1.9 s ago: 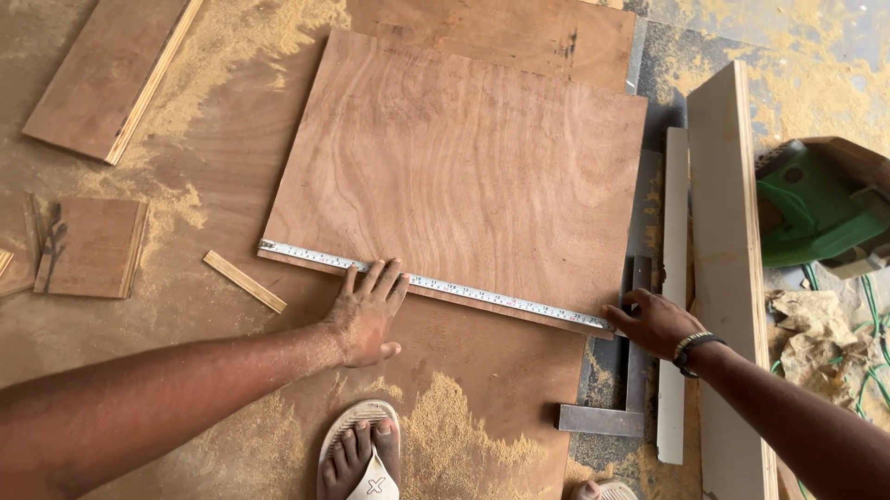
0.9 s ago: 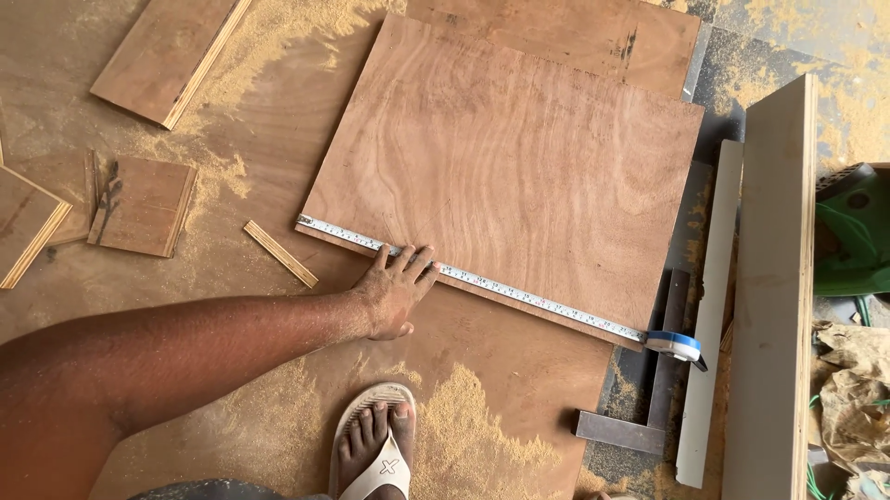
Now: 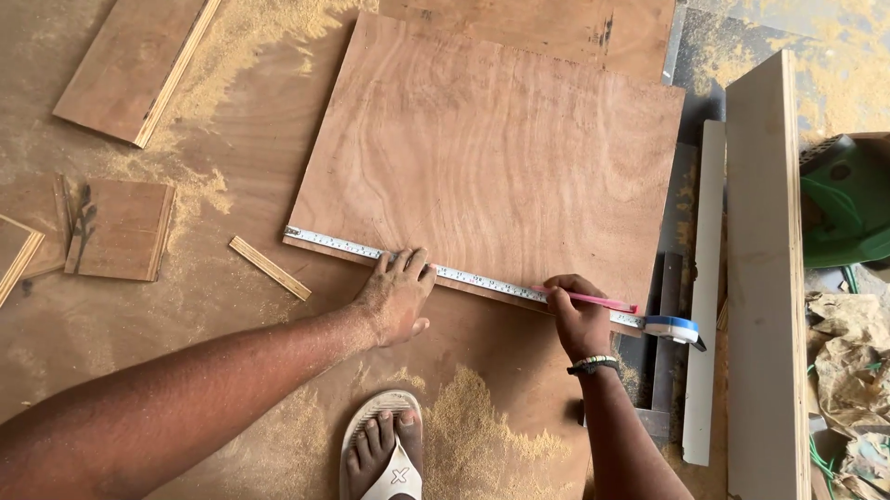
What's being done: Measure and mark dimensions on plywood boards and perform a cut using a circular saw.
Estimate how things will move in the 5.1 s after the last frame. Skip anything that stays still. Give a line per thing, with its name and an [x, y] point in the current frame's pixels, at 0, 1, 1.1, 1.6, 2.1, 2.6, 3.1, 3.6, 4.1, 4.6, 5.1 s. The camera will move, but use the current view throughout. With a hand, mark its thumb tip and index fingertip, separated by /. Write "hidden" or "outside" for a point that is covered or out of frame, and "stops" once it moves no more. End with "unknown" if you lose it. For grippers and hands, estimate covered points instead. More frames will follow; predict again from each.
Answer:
pink pencil: [595, 300] [582, 303] [582, 303] [576, 298] [564, 296] [562, 294] [562, 293] [658, 268] [649, 323] [654, 321] [638, 324]
left hand: [423, 324]/[426, 264] [424, 318]/[426, 264] [424, 317]/[426, 264] [426, 317]/[427, 264] [427, 314]/[426, 265] [425, 313]/[424, 264] [425, 315]/[423, 264] [423, 315]/[421, 264] [424, 314]/[412, 264] [417, 314]/[418, 260] [410, 309]/[421, 258]
right hand: [557, 292]/[549, 289] [554, 293]/[543, 289] [552, 292]/[543, 289] [547, 288]/[536, 283] [532, 286]/[526, 281] [532, 285]/[525, 281] [532, 284]/[526, 279] [629, 239]/[623, 233] [629, 330]/[638, 331] [631, 320]/[638, 325] [626, 328]/[636, 327]

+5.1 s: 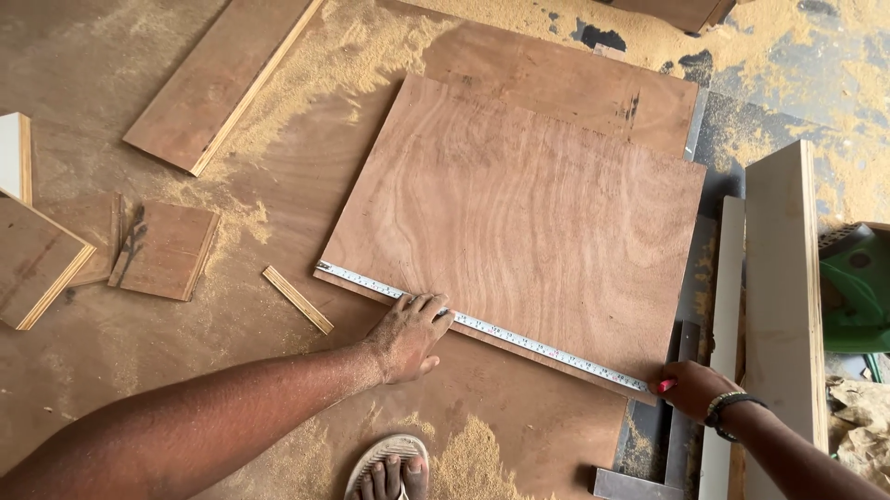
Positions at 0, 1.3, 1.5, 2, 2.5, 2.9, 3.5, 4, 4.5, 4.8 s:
blue and white tape measure: [489, 329] [499, 284] [482, 277] [477, 273] [523, 258] [457, 293] [501, 326] [505, 323] [513, 334] [515, 335]
pink pencil: [665, 385] [504, 446] [502, 444] [505, 450] [527, 417] [601, 395] [671, 381] [691, 368] [691, 377] [691, 379]
left hand: [434, 360]/[446, 310] [486, 391]/[473, 402] [459, 378]/[456, 396] [446, 381]/[436, 393] [487, 393]/[487, 394] [502, 345]/[499, 348] [416, 332]/[392, 324] [392, 306]/[363, 311] [355, 276]/[337, 277] [346, 270]/[339, 280]
right hand: [652, 388]/[662, 387] [465, 443]/[459, 448] [466, 438]/[457, 446] [466, 452]/[456, 468] [497, 393]/[492, 393] [571, 408]/[567, 415] [650, 378]/[648, 392] [652, 376]/[659, 397] [676, 387]/[698, 409] [669, 386]/[699, 400]

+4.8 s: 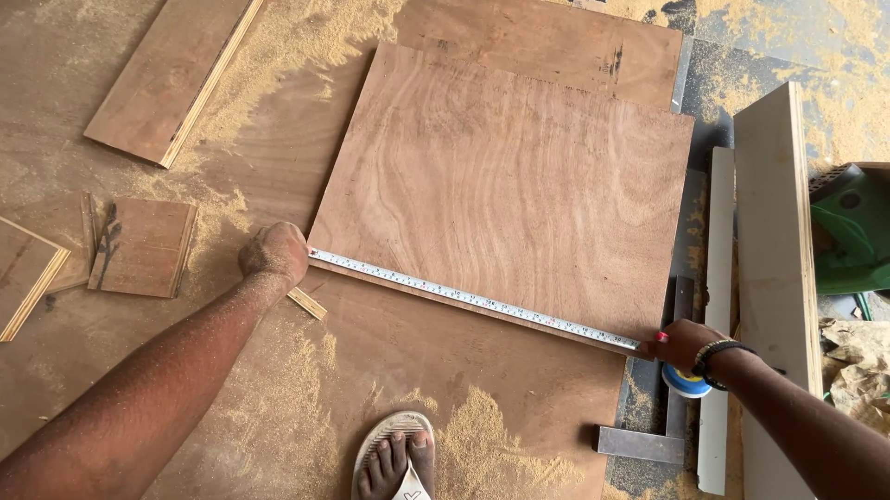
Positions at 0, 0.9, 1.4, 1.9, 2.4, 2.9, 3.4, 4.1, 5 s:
pink pencil: [661, 336] [654, 329] [646, 335] [642, 341] [649, 338] [640, 333] [651, 316] stops
left hand: [305, 243]/[299, 255] [294, 250]/[286, 234] [288, 247]/[289, 237] [286, 246]/[288, 236] [291, 247]/[291, 238] [293, 245]/[292, 239] [300, 257]/[289, 229] [300, 257]/[288, 231] [405, 306]/[399, 250]
right hand: [640, 345]/[668, 356] [636, 342]/[665, 350] [643, 340]/[662, 337] [640, 344]/[661, 336] [631, 343]/[664, 336] [631, 343]/[663, 326] [638, 337]/[660, 310] stops

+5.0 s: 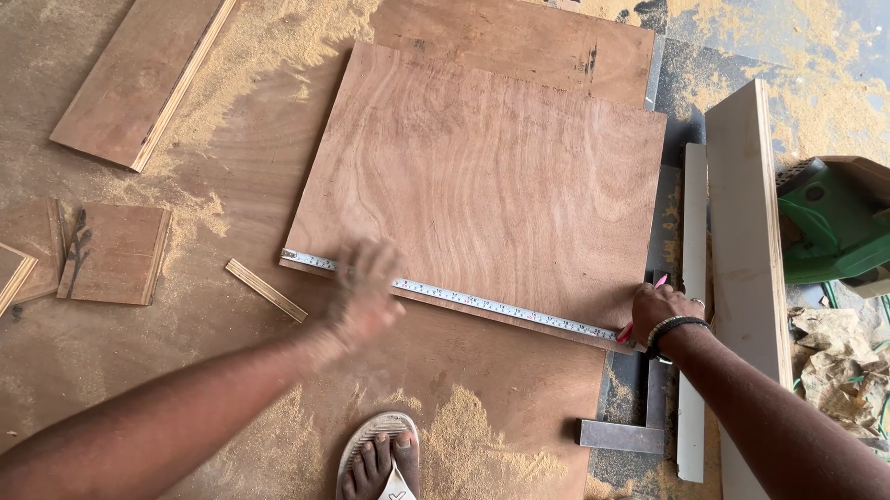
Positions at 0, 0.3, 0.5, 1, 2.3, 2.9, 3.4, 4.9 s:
blue and white tape measure: [466, 299] [466, 298] [466, 299] [462, 296] [469, 304] [474, 308] [505, 336] [468, 312]
pink pencil: [640, 311] [641, 316] [641, 317] [641, 317] [586, 325] [585, 328] [633, 328] [554, 317]
left hand: [399, 307]/[393, 250] [413, 352]/[411, 278] [401, 343]/[403, 270] [413, 362]/[428, 283] [429, 361]/[448, 291] [425, 367]/[457, 298] [456, 392]/[487, 322] [440, 385]/[477, 308]
right hand: [623, 334]/[650, 304] [623, 336]/[650, 303] [619, 341]/[650, 303] [614, 343]/[651, 310] [588, 330]/[585, 282] [594, 331]/[586, 289] [571, 337]/[574, 312] [525, 316]/[514, 313]

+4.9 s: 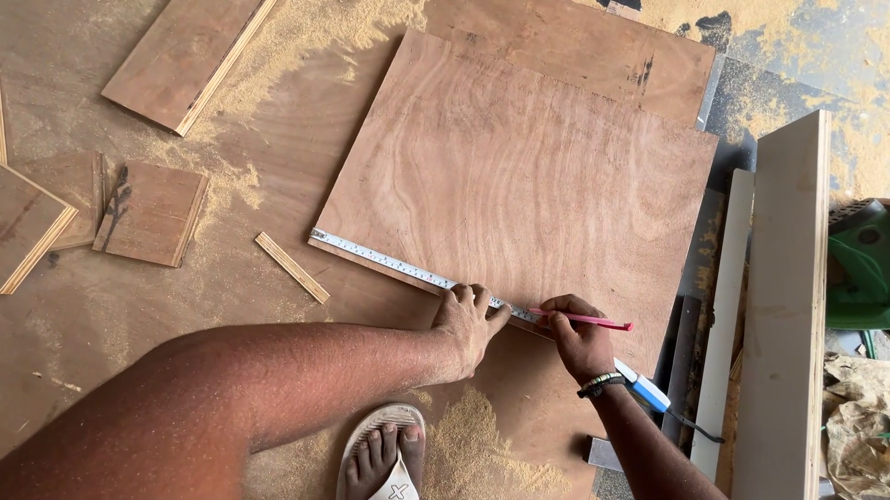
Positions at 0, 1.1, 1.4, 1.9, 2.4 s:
blue and white tape measure: [498, 304] [503, 305] [502, 302] [493, 294] [544, 160]
pink pencil: [584, 319] [659, 393] [660, 384] [658, 383] [707, 229]
left hand: [463, 372]/[507, 301] [449, 354]/[509, 302] [447, 354]/[511, 300] [472, 370]/[507, 298] [534, 303]/[554, 249]
right hand: [555, 314]/[544, 310] [629, 385]/[656, 381] [645, 375]/[651, 380] [638, 368]/[634, 360] [669, 235]/[658, 241]

